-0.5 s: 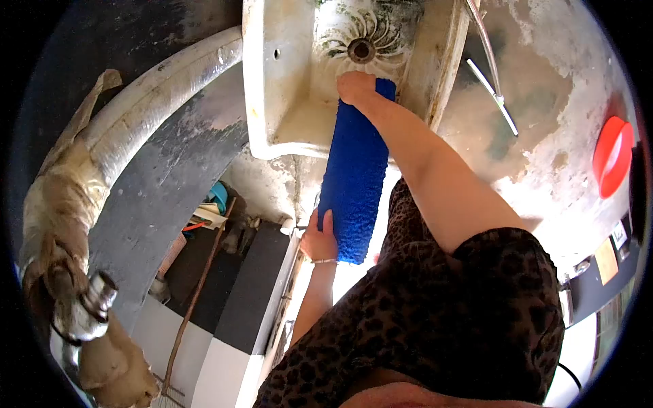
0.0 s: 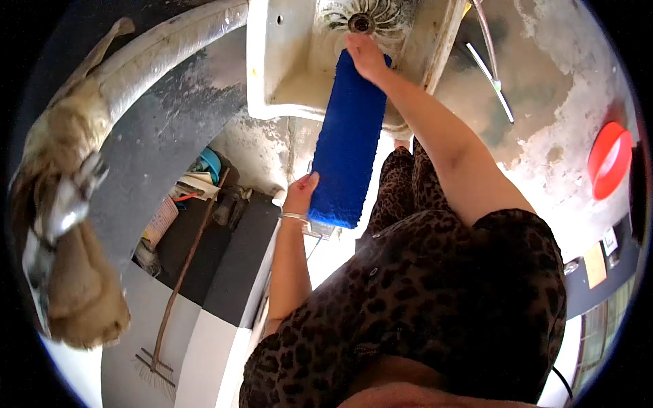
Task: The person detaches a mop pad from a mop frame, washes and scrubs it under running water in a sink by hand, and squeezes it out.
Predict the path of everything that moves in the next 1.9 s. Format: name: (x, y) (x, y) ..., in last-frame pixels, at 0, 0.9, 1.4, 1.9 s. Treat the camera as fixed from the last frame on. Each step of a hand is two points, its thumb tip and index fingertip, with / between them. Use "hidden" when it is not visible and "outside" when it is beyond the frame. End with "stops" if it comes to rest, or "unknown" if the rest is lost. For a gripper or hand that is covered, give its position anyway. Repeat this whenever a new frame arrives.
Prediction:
left hand: (315, 174)/(323, 178) (304, 198)/(316, 189) (292, 193)/(305, 181) (288, 195)/(303, 184)
right hand: (350, 45)/(349, 41) (327, 152)/(317, 130) (346, 87)/(343, 73) (358, 52)/(366, 59)

